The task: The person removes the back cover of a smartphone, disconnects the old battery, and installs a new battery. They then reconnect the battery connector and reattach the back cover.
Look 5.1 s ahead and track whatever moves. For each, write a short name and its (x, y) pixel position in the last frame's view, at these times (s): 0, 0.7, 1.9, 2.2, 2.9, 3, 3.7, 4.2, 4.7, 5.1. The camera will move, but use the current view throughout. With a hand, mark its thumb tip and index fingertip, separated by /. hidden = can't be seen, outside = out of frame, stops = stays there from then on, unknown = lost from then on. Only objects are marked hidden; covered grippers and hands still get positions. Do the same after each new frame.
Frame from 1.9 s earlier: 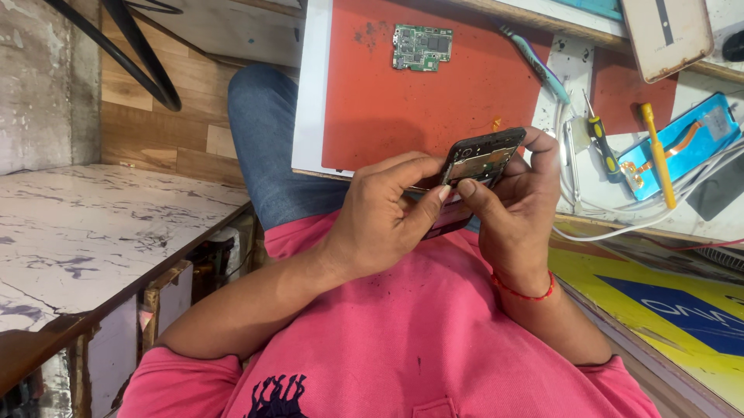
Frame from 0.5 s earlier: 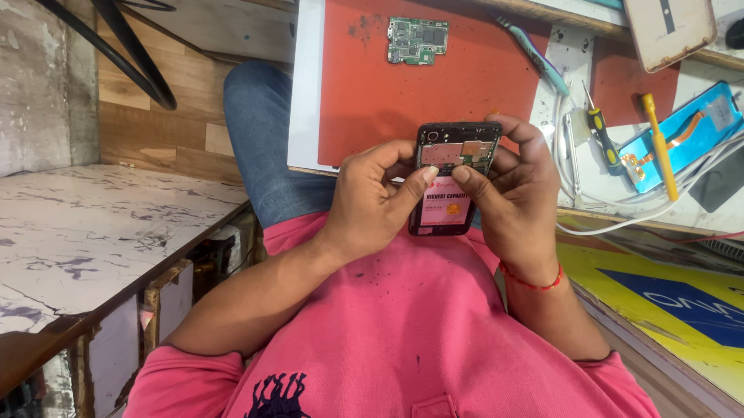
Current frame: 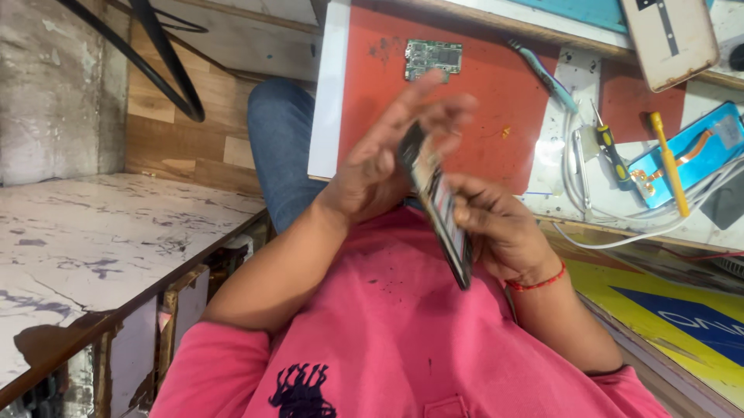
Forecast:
black smartphone with exposed battery: (437, 207) (429, 173) (423, 113) (415, 114) stops
left hand: (386, 159)/(432, 79) (429, 166)/(438, 83) (416, 106)/(405, 43) (412, 96)/(399, 46) (417, 97)/(406, 48) (416, 98)/(406, 48) (416, 98)/(405, 51) (417, 99)/(405, 55) stops
right hand: (459, 211)/(432, 187) (453, 186)/(433, 174) (440, 144)/(466, 132) (459, 130)/(444, 127) (447, 117)/(441, 128) (447, 118)/(440, 127) (446, 118)/(439, 126) stops

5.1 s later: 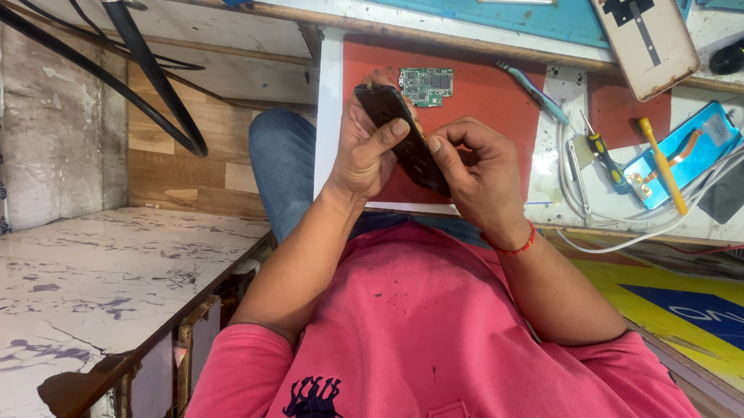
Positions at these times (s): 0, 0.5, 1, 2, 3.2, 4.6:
black smartphone with exposed battery: (406, 139) (404, 141) (405, 141) (404, 142) (423, 128) (432, 189)
left hand: (405, 125)/(391, 86) (405, 123)/(390, 88) (405, 125)/(391, 92) (403, 124)/(390, 89) (441, 150)/(382, 88) (430, 204)/(441, 143)
right hand: (432, 140)/(432, 147) (433, 141)/(431, 148) (433, 142)/(433, 150) (433, 140)/(430, 147) (436, 170)/(442, 143) (465, 162)/(468, 130)

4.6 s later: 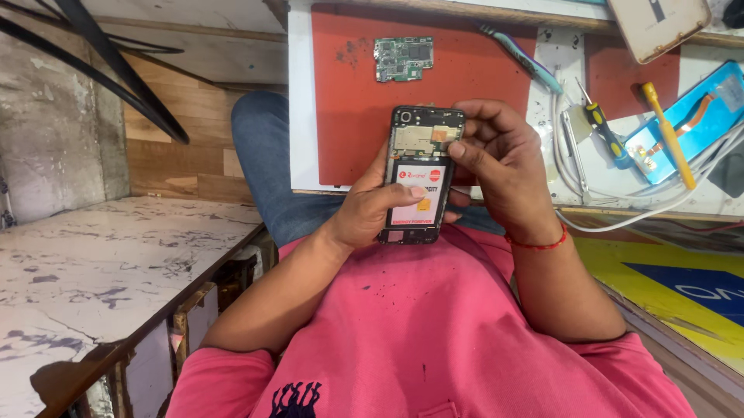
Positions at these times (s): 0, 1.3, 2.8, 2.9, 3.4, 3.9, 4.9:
black smartphone with exposed battery: (420, 175) (440, 186) (365, 126) (368, 124) (374, 124) (373, 127) (404, 123)
rose-gold phone back cover: (658, 20) (658, 20) outside outside outside outside (664, 45)
left hand: (417, 191)/(429, 125) (438, 204)/(444, 121) (347, 117)/(388, 81) (352, 118)/(389, 82) (356, 118)/(392, 78) (353, 122)/(391, 85) (408, 122)/(429, 105)
right hand: (455, 144)/(457, 109) (433, 166)/(449, 130) (609, 71)/(624, 67) (614, 69)/(626, 71) (655, 63)/(657, 74) (650, 68)/(650, 78) (681, 79)/(677, 93)

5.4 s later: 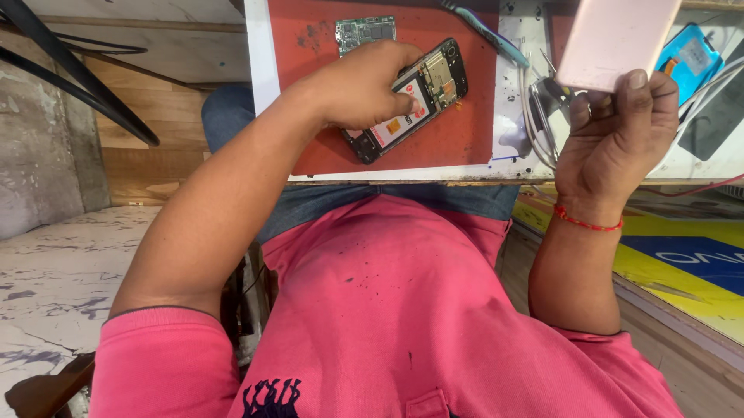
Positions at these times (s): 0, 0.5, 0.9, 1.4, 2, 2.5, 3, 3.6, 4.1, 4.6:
black smartphone with exposed battery: (407, 101) (364, 96) (386, 109) (389, 116) (412, 101) stops
rose-gold phone back cover: (618, 31) (535, 47) (632, 53) (562, 51) (551, 48) (554, 50) (557, 51) (499, 63) (414, 79) (410, 92)
left hand: (414, 107)/(428, 78) (363, 102)/(373, 62) (397, 110)/(411, 79) (394, 117)/(398, 64) (389, 110)/(403, 82) (399, 114)/(410, 86) (404, 115)/(419, 103) (453, 178)/(427, 97) (398, 130)/(389, 76) (396, 130)/(389, 86)
right hand: (646, 75)/(634, 88) (540, 105)/(543, 70) (607, 137)/(612, 106) (590, 124)/(570, 89) (579, 118)/(560, 106) (585, 117)/(560, 115) (586, 117)/(564, 112) (474, 148)/(488, 150) (441, 133)/(458, 125) (461, 101)/(468, 89)

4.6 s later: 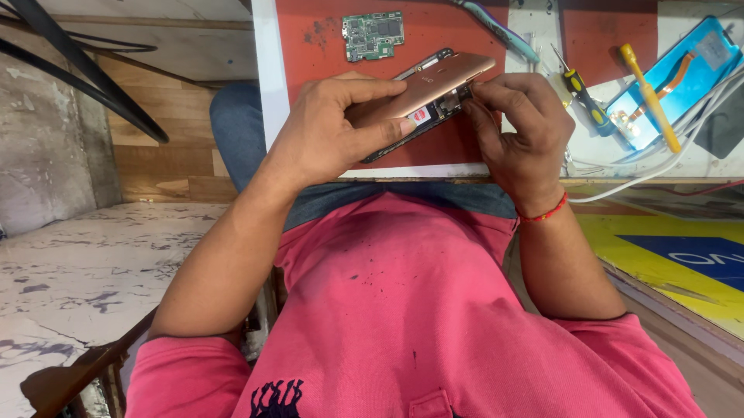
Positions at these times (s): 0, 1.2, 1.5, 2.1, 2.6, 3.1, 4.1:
rose-gold phone back cover: (420, 91) (414, 89) (415, 95) (409, 83) (398, 80) (408, 89) (406, 91)
left hand: (405, 128)/(399, 84) (397, 140)/(386, 76) (394, 148)/(385, 87) (388, 139)/(375, 81) (381, 137)/(368, 81) (386, 139)/(379, 84) (392, 138)/(380, 83)
right hand: (470, 100)/(479, 87) (470, 108)/(476, 102) (470, 113)/(474, 106) (480, 149)/(487, 146) (469, 165)/(476, 160) (478, 141)/(484, 128) (461, 106)/(456, 97)

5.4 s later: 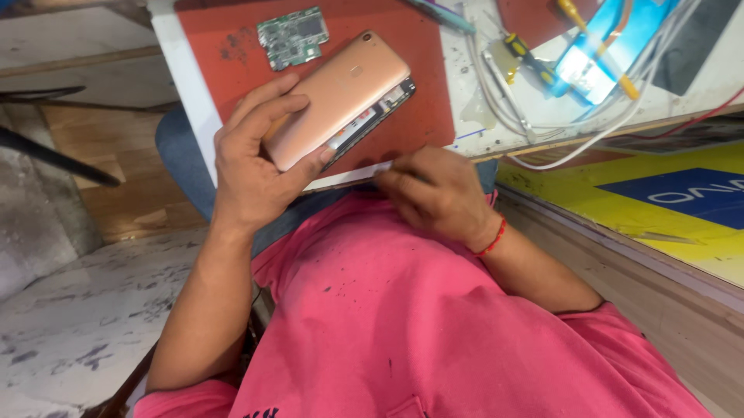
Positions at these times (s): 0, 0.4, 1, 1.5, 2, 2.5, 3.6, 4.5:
right hand: (389, 186)/(382, 175) (413, 139)/(403, 112) (417, 135)/(395, 109) (397, 121)/(393, 110) (398, 111)/(387, 105) (398, 111)/(389, 106) (391, 106)/(394, 103) (393, 106)/(397, 104)

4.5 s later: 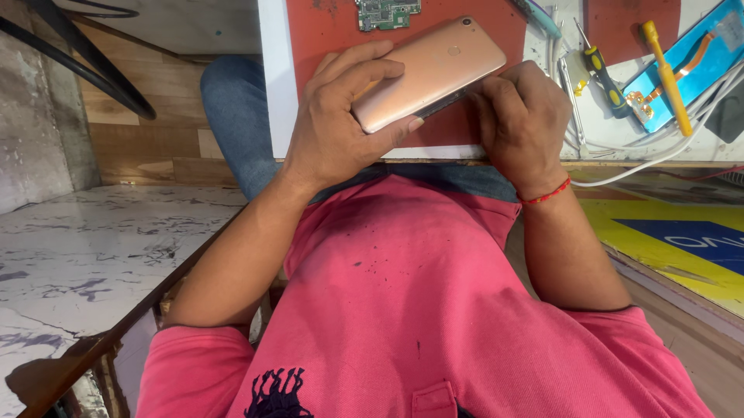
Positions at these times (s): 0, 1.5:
right hand: (477, 93)/(485, 91) (470, 115)/(469, 106)

